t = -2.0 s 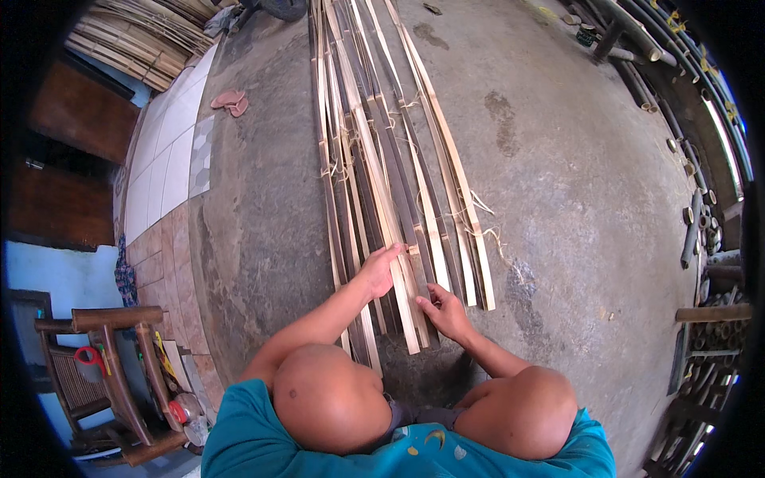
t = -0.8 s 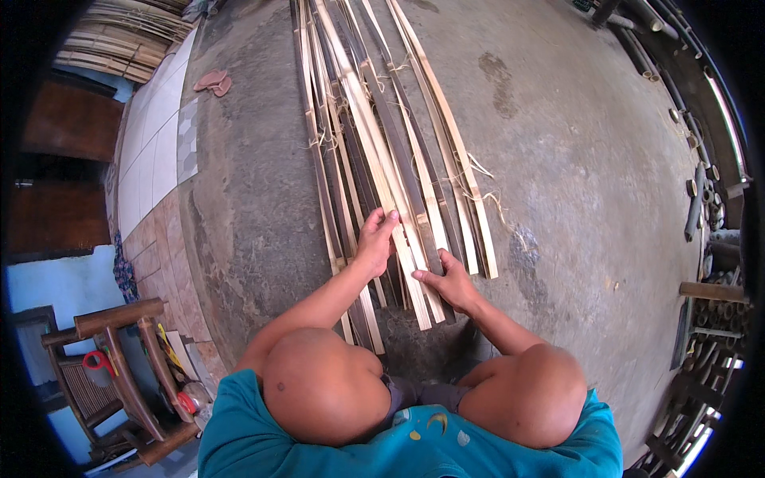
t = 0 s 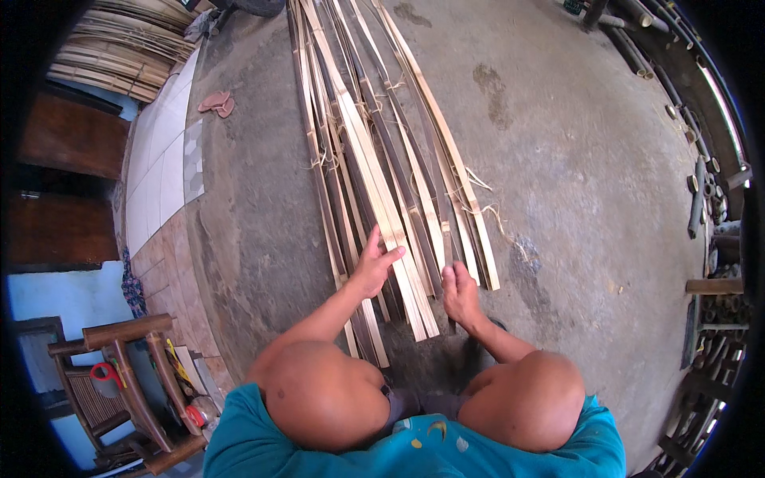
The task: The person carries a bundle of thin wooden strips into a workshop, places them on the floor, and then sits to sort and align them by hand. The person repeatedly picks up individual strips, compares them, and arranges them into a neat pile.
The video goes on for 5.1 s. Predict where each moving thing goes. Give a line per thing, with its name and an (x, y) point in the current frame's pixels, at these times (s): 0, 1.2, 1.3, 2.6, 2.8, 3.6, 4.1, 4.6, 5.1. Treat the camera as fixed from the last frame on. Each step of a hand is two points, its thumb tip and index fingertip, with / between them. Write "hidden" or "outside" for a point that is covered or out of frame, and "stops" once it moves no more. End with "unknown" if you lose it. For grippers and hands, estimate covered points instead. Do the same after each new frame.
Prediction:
dark bamboo strip: (428, 161) (391, 157) (391, 156) (391, 159) (389, 159) (389, 151) (391, 158) (393, 167) (393, 165)
left hand: (402, 250)/(386, 224) (410, 253)/(410, 243) (409, 253)/(409, 243) (381, 238)/(392, 239) (386, 237)/(394, 242) (391, 238)/(393, 242) (399, 244)/(401, 252) (409, 248)/(410, 244) (412, 254)/(412, 246)
right hand: (441, 270)/(445, 277) (425, 276)/(428, 282) (425, 276)/(427, 282) (424, 274)/(428, 280) (421, 276)/(426, 284) (420, 275)/(422, 280) (422, 275)/(429, 285) (421, 275)/(427, 286) (423, 265)/(423, 284)

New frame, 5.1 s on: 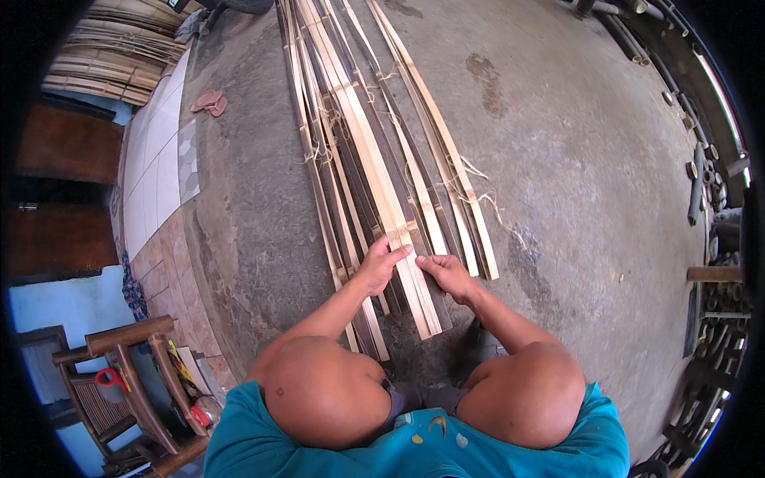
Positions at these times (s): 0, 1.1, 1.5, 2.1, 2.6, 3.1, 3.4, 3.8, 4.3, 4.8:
pale bamboo strip: (377, 155) (391, 178) (378, 154) (381, 158) (379, 160) (382, 158) (378, 147) (397, 127) (547, 41) (573, 68)
thin tan bamboo strip: (367, 158) (375, 174) (374, 155) (374, 159) (374, 161) (374, 159) (368, 151) (369, 137) (386, 122) (392, 117)
dark bamboo strip: (387, 155) (395, 170) (364, 157) (362, 161) (364, 164) (364, 162) (358, 156) (357, 142) (367, 129) (367, 124)
left hand: (410, 246)/(409, 237) (411, 246)/(414, 238) (407, 231)/(418, 231) (390, 228)/(394, 235) (390, 225)/(392, 232) (410, 242)/(414, 244) (407, 244)/(413, 242) (407, 243)/(415, 243) (424, 232)/(430, 234) (425, 236)/(429, 238)
right hand: (420, 256)/(421, 275) (423, 257)/(429, 272) (413, 271)/(415, 279) (415, 278)/(419, 276) (417, 286)/(414, 280) (417, 284)/(414, 278) (416, 287)/(413, 286) (448, 260)/(450, 256) (561, 205)/(566, 191) (565, 198)/(568, 191)

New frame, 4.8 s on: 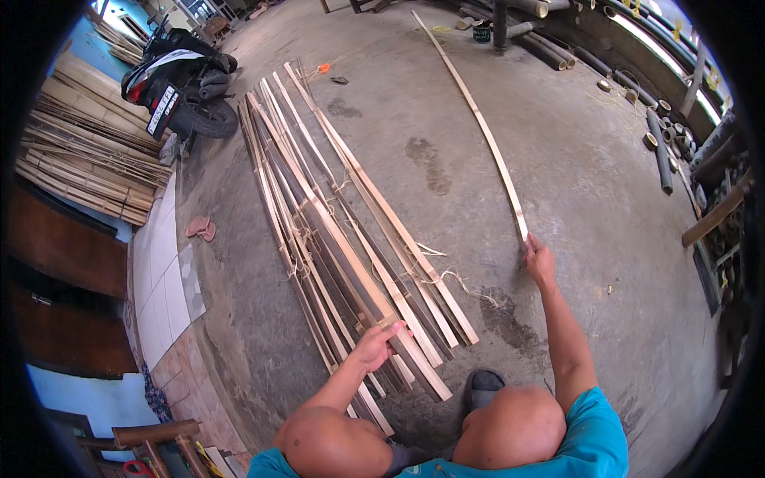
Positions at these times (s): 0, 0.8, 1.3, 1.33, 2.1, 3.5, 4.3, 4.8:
pale bamboo strip: (483, 124) (494, 155) stops
thin tan bamboo strip: (336, 234) (341, 228) (424, 130) (439, 114) (530, 101) (521, 109) stops
dark bamboo strip: (326, 239) (331, 234) (336, 236) (340, 233) (339, 223) (396, 174) (476, 134) (487, 135)
left hand: (398, 323)/(405, 324) (402, 320)/(412, 318) (399, 312)/(406, 308) (398, 312)/(405, 308) (382, 320)/(390, 320) (325, 324)/(320, 321) (350, 345)/(321, 329) (347, 346)/(319, 331)
right hand: (528, 242)/(530, 234) (506, 257)/(509, 242) (534, 241)/(539, 232) (550, 228)/(554, 220) (631, 197)/(635, 183) (472, 292)/(471, 268) (516, 245)/(520, 232) (514, 232)/(523, 217)

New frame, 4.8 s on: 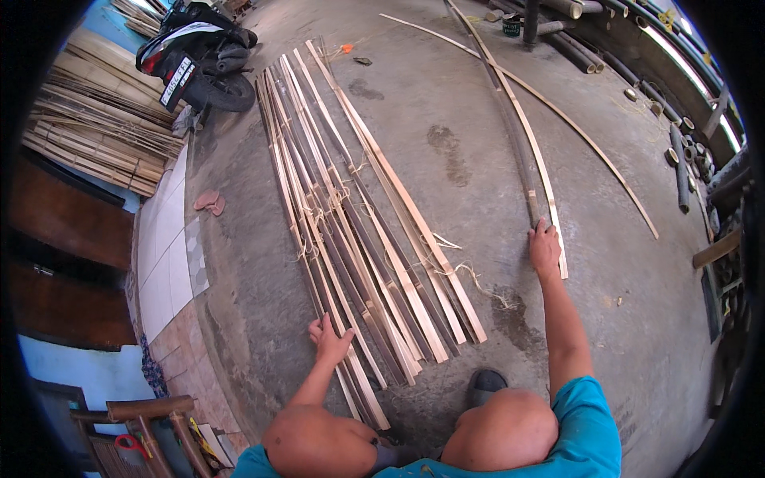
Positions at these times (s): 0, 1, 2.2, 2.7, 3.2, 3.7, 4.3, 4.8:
dark bamboo strip: (514, 129) (509, 125) (520, 144) stops
bundle of pale and dark bamboo strips: (319, 261) (319, 261) (350, 295) (361, 296) (342, 277) (327, 265) (328, 263) (333, 260)
tied bundle of bamboo strips: (304, 259) (304, 259) (327, 302) (321, 293) (313, 261) stops
left hand: (352, 333)/(324, 315) (345, 323)/(322, 315) (337, 311)/(349, 313) (330, 313)/(321, 311) (360, 309)/(364, 311) (360, 326)/(364, 328) (352, 326)/(367, 326) (349, 325)/(371, 329)
right hand: (532, 231)/(542, 217) (543, 230)/(550, 209) (388, 375)/(384, 371) (390, 366)/(390, 360) (384, 333)/(389, 326) (327, 258)/(331, 262) (349, 260)/(351, 261) (340, 255)/(348, 253)

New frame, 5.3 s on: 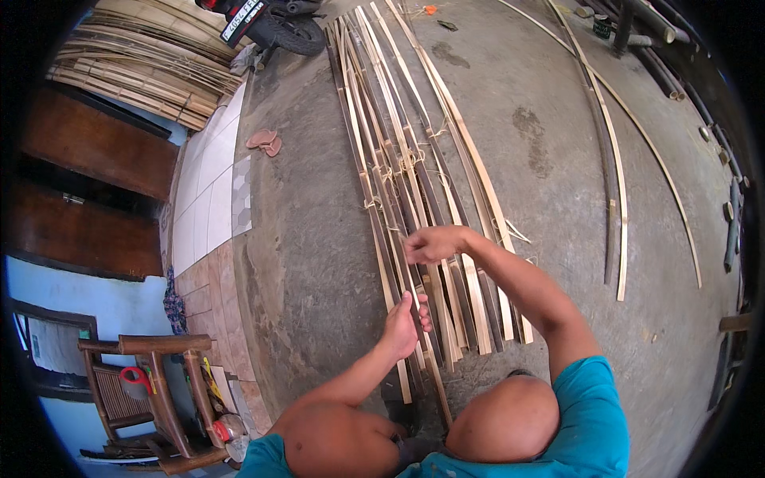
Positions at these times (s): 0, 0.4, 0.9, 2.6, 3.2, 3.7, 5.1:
bundle of pale and dark bamboo strips: (391, 229) (404, 227) (428, 239) (422, 217) (427, 220) (435, 235) (426, 234)
thin bamboo fibre tie: (398, 235) (423, 226) hidden hidden hidden hidden hidden
left hand: (408, 293)/(426, 299) (434, 287)/(436, 289) (445, 277)/(444, 274) (417, 255)/(426, 253) (423, 254)/(434, 255) (423, 261)/(435, 262) (430, 275)/(435, 272)
right hand: (406, 246)/(411, 248) (439, 238)/(439, 235) (460, 267)/(458, 253) (462, 317)/(456, 330) (466, 329)/(463, 337) (459, 340)/(457, 346) (462, 339)/(465, 335)

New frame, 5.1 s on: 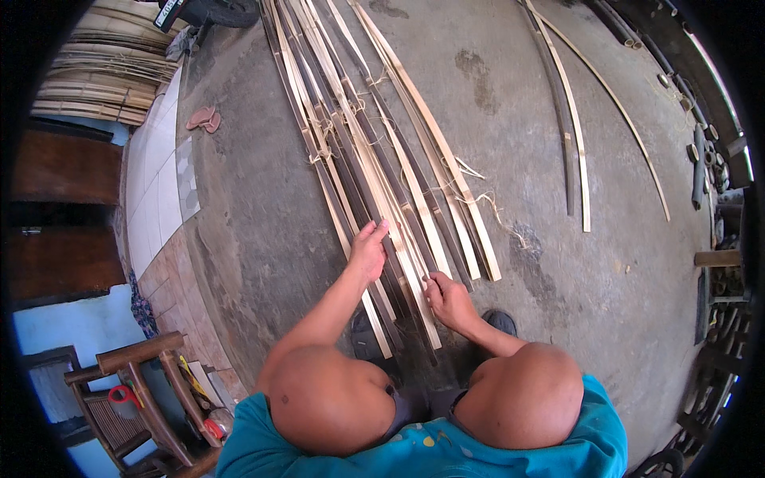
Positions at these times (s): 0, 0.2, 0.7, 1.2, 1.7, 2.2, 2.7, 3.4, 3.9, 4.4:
bundle of pale and dark bamboo strips: (375, 179) (376, 174) (374, 170) (377, 167) (381, 171) (386, 184) (387, 191) (383, 181) (377, 181) (376, 178)
left hand: (384, 221)/(390, 218) (386, 222)/(391, 220) (385, 223)/(393, 221) (395, 224)/(399, 224) (400, 224)/(402, 227) (397, 222)/(399, 226) stops
right hand: (428, 284)/(431, 280) (430, 283)/(428, 275) (421, 288)/(428, 271) (423, 288)/(430, 274) (425, 290)/(429, 278) (423, 294)/(423, 293) (429, 287)/(428, 288) (429, 284)/(435, 266) (423, 282)/(421, 283) (422, 283)/(420, 284)

